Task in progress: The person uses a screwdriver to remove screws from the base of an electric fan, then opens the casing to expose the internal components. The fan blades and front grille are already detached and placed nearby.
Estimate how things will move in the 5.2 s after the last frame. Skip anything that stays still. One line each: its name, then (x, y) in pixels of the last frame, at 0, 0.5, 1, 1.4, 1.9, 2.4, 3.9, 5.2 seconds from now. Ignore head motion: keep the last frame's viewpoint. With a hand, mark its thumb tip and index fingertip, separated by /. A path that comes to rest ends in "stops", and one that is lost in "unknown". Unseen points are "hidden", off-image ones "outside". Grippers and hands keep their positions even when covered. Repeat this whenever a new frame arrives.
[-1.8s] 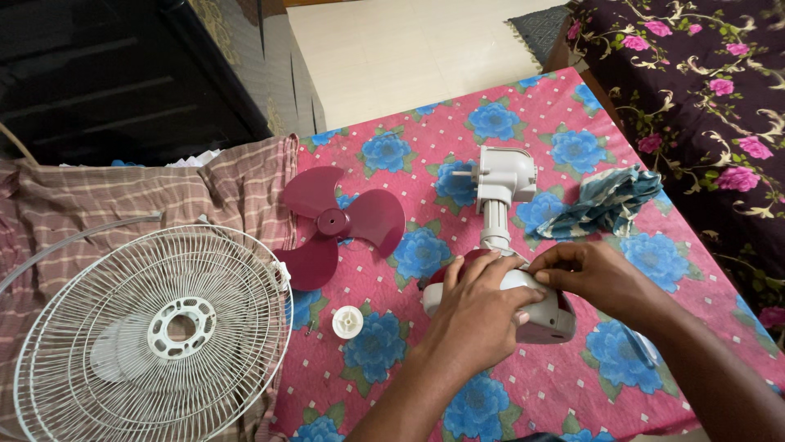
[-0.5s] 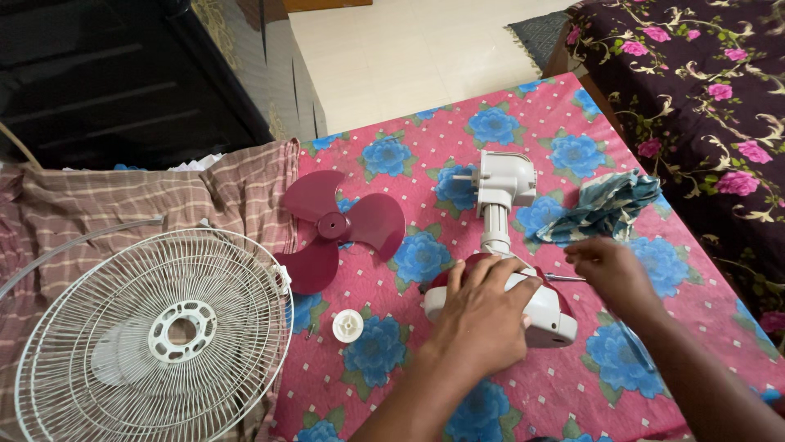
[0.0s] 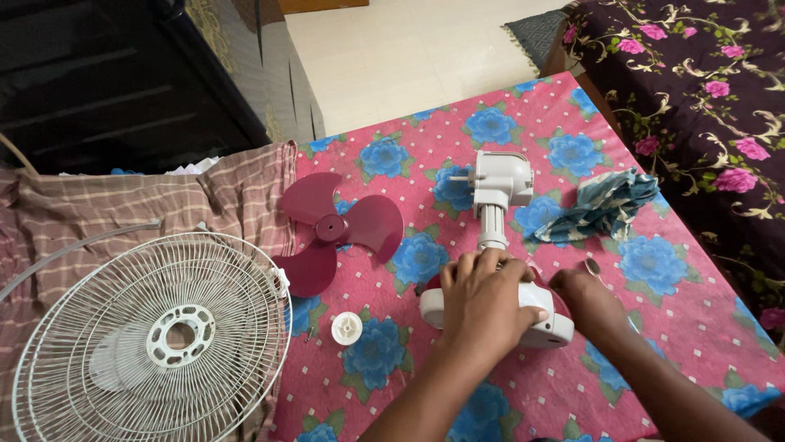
screwdriver with brass-capped handle: (584, 260) (606, 239) (605, 247) (602, 248) (584, 241) (579, 238) (580, 242) (574, 247)
left hand: (543, 318)/(528, 278) (537, 316)/(524, 276) (536, 314)/(520, 274) (538, 314)/(522, 275) (539, 312)/(521, 275) (542, 314)/(522, 276) (543, 275)/(539, 269) (537, 276)/(531, 271)
right hand: (557, 296)/(552, 281) (602, 246)/(594, 242) (596, 254)/(596, 249) (593, 259)/(589, 252) (573, 257)/(567, 250) (568, 256)/(552, 243) (572, 240)/(561, 201) (578, 241)/(580, 232)

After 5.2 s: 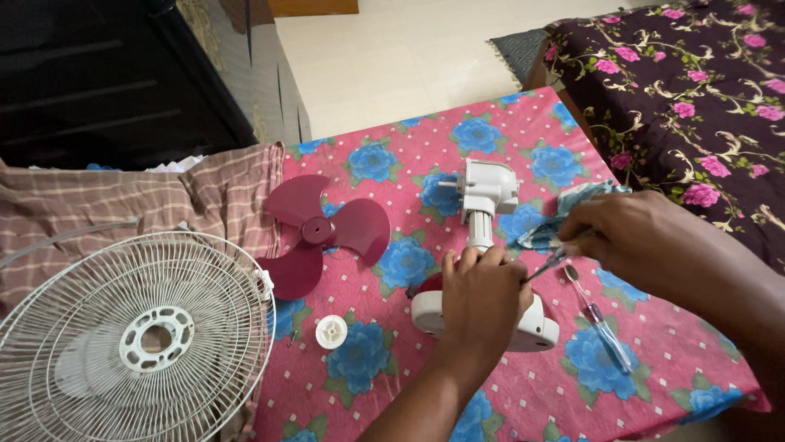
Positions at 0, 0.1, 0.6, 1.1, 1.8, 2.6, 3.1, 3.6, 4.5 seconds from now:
screwdriver with brass-capped handle: (561, 255) (556, 258) (553, 255) (551, 256) (547, 262) (558, 254) (552, 259) (552, 265) (539, 278)
left hand: (524, 283)/(519, 278) (522, 283)/(517, 278) (522, 284)/(516, 276) (518, 283)/(514, 280) (531, 306)/(514, 275) (532, 304)/(512, 280) (531, 303)/(512, 280) (533, 304)/(511, 280) (493, 334)/(502, 284)
right hand: (565, 249)/(566, 241) (564, 253)/(580, 245) (540, 265)/(533, 237) (538, 253)/(536, 242) (548, 256)/(563, 255) (549, 258)/(542, 236) (553, 257)/(569, 252) (550, 260)/(559, 254) (533, 296)/(541, 290)

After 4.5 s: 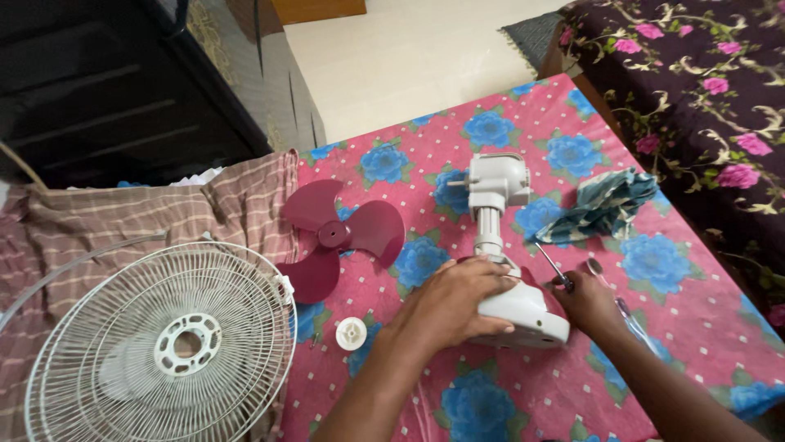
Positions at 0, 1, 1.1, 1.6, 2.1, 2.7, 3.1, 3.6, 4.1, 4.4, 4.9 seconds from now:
screwdriver with brass-capped handle: (558, 273) (589, 310) (580, 317) (559, 321) (623, 314) (623, 329) (595, 310) (589, 302) (597, 303) stops
left hand: (506, 333)/(513, 282) (512, 342)/(521, 286) (512, 341)/(521, 287) (512, 339)/(517, 285) (528, 339)/(511, 285) (538, 335)/(527, 282) (539, 335)/(531, 285) (527, 318)/(565, 307) (556, 319)/(553, 318) (550, 323)/(556, 318) (552, 325)/(559, 322)
right hand: (553, 292)/(561, 285) (563, 332)/(567, 326) (561, 333)/(577, 326) (551, 334)/(562, 326) (655, 341)/(658, 329) (634, 341)/(626, 328) (599, 310)/(604, 303) (591, 299)/(600, 285) (588, 300)/(590, 278) (630, 300)/(613, 285) (612, 294)/(608, 285)

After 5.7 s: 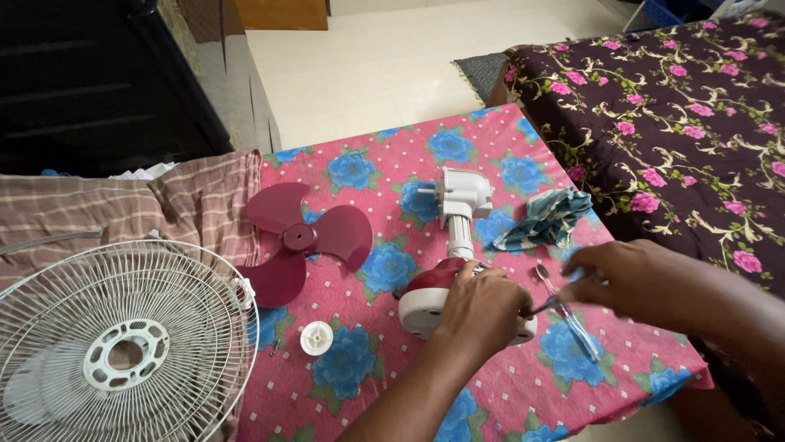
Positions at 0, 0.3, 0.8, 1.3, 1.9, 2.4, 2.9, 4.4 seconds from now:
screwdriver with brass-capped handle: (559, 297) (562, 296) (561, 294) (590, 255) (521, 323) (550, 336) (509, 306) (555, 287)
left hand: (522, 329)/(524, 319) (521, 324)/(524, 318) (519, 317)/(525, 316) (487, 323)/(501, 276) (451, 326)/(467, 269) (462, 328)/(464, 270) (480, 322)/(481, 272) (485, 312)/(484, 274)
right hand: (577, 300)/(579, 283) (595, 300)/(560, 286) (560, 300)/(558, 287) (618, 240)/(637, 262) (511, 328)/(509, 315) (530, 312)/(524, 315) (487, 317)/(492, 318) (581, 265)/(565, 255)

